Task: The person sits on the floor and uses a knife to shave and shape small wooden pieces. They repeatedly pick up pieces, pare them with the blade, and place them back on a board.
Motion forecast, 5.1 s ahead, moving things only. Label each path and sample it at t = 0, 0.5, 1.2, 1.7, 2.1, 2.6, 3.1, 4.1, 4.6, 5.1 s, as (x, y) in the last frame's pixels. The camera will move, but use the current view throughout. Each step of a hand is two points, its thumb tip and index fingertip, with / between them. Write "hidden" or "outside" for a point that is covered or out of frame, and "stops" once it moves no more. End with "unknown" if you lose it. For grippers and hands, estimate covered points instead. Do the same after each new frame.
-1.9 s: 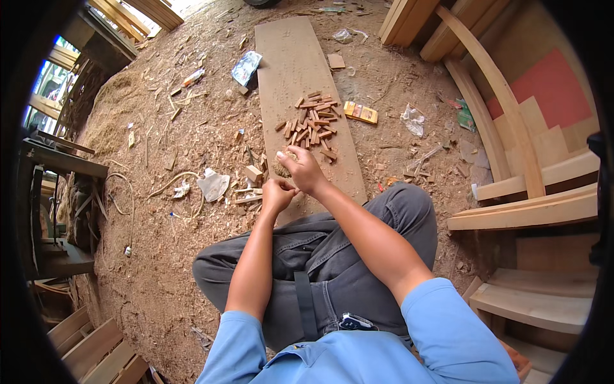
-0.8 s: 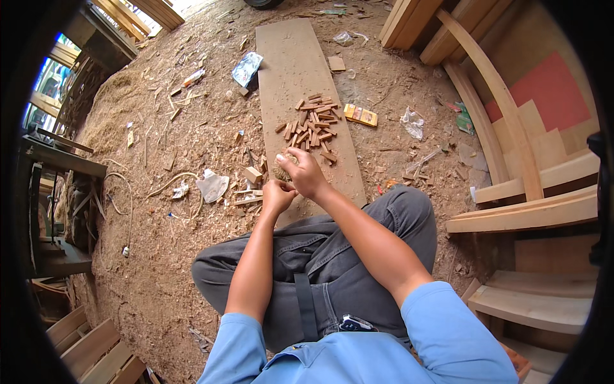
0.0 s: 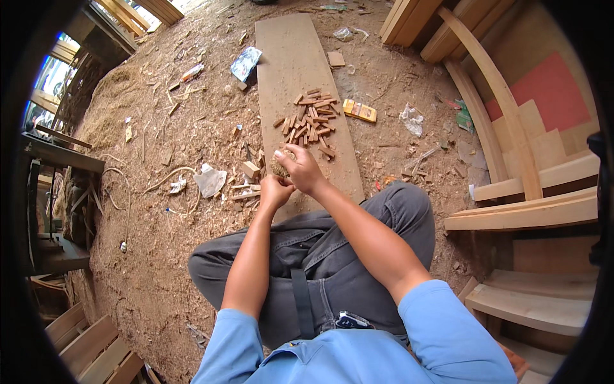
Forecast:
knife with a dark blade: (286, 166) (285, 167) (285, 168) (284, 168) (294, 154) (312, 143) (301, 149) (300, 150) (317, 146) (289, 166)
small wooden peg: (288, 183) (287, 185) (288, 184) (288, 185) (293, 180) (275, 159) (280, 155) (281, 154) (277, 166) (276, 124)
left hand: (294, 187)/(288, 186) (295, 189)/(288, 189) (294, 186)/(288, 185) (294, 186)/(288, 186) (290, 181)/(286, 182) (270, 154)/(271, 152) (272, 153)/(276, 150) (279, 155)/(283, 155) (278, 162)/(279, 165) (272, 125)/(269, 126)
right hand: (275, 153)/(284, 146) (275, 155)/(284, 148) (275, 156)/(284, 146) (276, 154)/(283, 148) (286, 140)/(294, 137) (299, 134)/(307, 135) (283, 149)/(284, 143) (286, 149)/(290, 146) (304, 140)/(311, 139) (278, 165)/(285, 160)

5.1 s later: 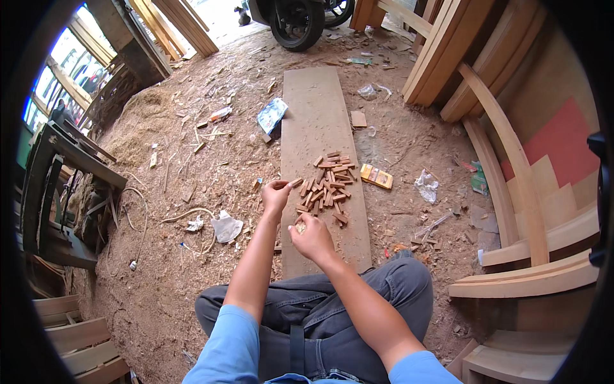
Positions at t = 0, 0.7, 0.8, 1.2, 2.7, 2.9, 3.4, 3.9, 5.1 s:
knife with a dark blade: (302, 229) (322, 253) (324, 253) (307, 222) (304, 224) (302, 228) (314, 216) (319, 212) (310, 223)
small wooden peg: hidden hidden (318, 161) (286, 174) (311, 249) (309, 248) (305, 236) (296, 235) (311, 253)
left hand: (291, 184)/(288, 183) (318, 170)/(317, 167) (318, 165)/(317, 165) (286, 179)/(287, 177) (308, 250)/(308, 248) (308, 250)/(307, 246) (304, 236)/(302, 231) (306, 240)/(302, 230) (308, 255)/(303, 251)
right hand: (292, 227)/(300, 223) (284, 246)/(284, 234) (285, 245)/(286, 235) (301, 224)/(313, 223) (294, 215)/(299, 210) (293, 219)/(305, 214) (305, 207)/(315, 203) (307, 206)/(313, 207) (300, 213)/(306, 211)

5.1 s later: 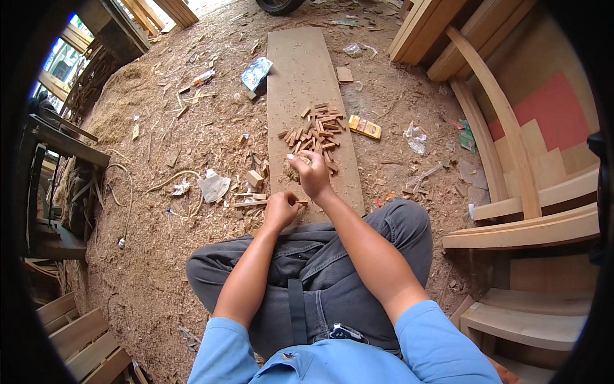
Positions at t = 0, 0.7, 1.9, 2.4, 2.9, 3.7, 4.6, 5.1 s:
knife with a dark blade: (300, 167) (292, 170) (293, 167) (289, 176) (289, 175) (291, 170) (288, 175) (287, 180)
right hand: (290, 156)/(296, 157) (281, 161)/(284, 157) (284, 158)/(283, 158) (280, 165)/(281, 167) (280, 164)/(281, 161) (281, 162)/(280, 162) stops

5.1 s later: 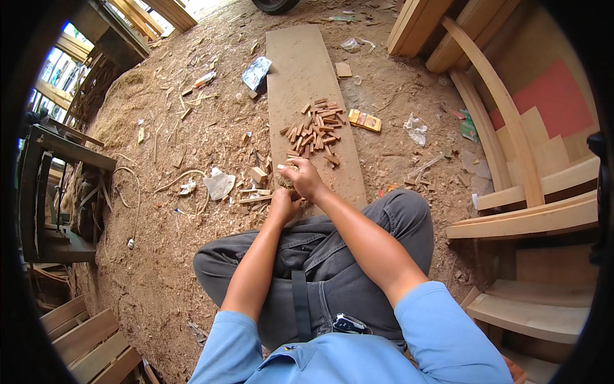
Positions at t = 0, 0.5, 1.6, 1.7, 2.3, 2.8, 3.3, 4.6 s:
knife with a dark blade: (290, 178) (289, 178) (289, 170) (291, 176) (289, 176) (304, 157) (336, 185) (321, 184)
left hand: (299, 201)/(298, 198) (300, 201)/(299, 198) (302, 199)/(297, 199) (302, 200)/(297, 200) (301, 200)/(295, 203) (297, 192)/(293, 192) (301, 198)/(295, 193) (313, 220)/(302, 192)
right hand: (281, 164)/(281, 165) (280, 162)/(281, 164) (280, 162)/(280, 162) (281, 161)/(280, 163) (279, 164)/(280, 163) (294, 149)/(301, 147) (342, 176)/(347, 179) (326, 202)/(338, 176)

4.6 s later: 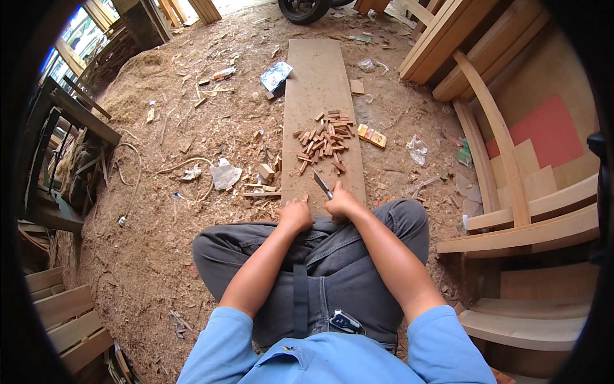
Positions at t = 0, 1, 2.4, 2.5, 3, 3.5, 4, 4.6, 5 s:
knife with a dark blade: (325, 188) (313, 198) (311, 195) (310, 192) (310, 186) (312, 185) (311, 190) (308, 191) (306, 193)
small wooden peg: (306, 198) (304, 194) (303, 192) (302, 192) (305, 193) (305, 189) (305, 184) (303, 185) (301, 188)
left hand: (313, 222)/(305, 194) (306, 209)/(302, 193) (303, 195)/(297, 199) (302, 196)/(297, 199) (302, 202)/(303, 197) (307, 189)/(306, 188) (305, 188)/(302, 188) (304, 191)/(299, 188) (301, 191)/(299, 191)
right hand: (329, 205)/(342, 183) (314, 212)/(316, 202) (307, 208)/(311, 201) (304, 205)/(309, 198) (303, 199)/(312, 190) (313, 206)/(317, 186) (313, 204)/(316, 189) (310, 205)/(314, 191) (306, 211)/(309, 201)

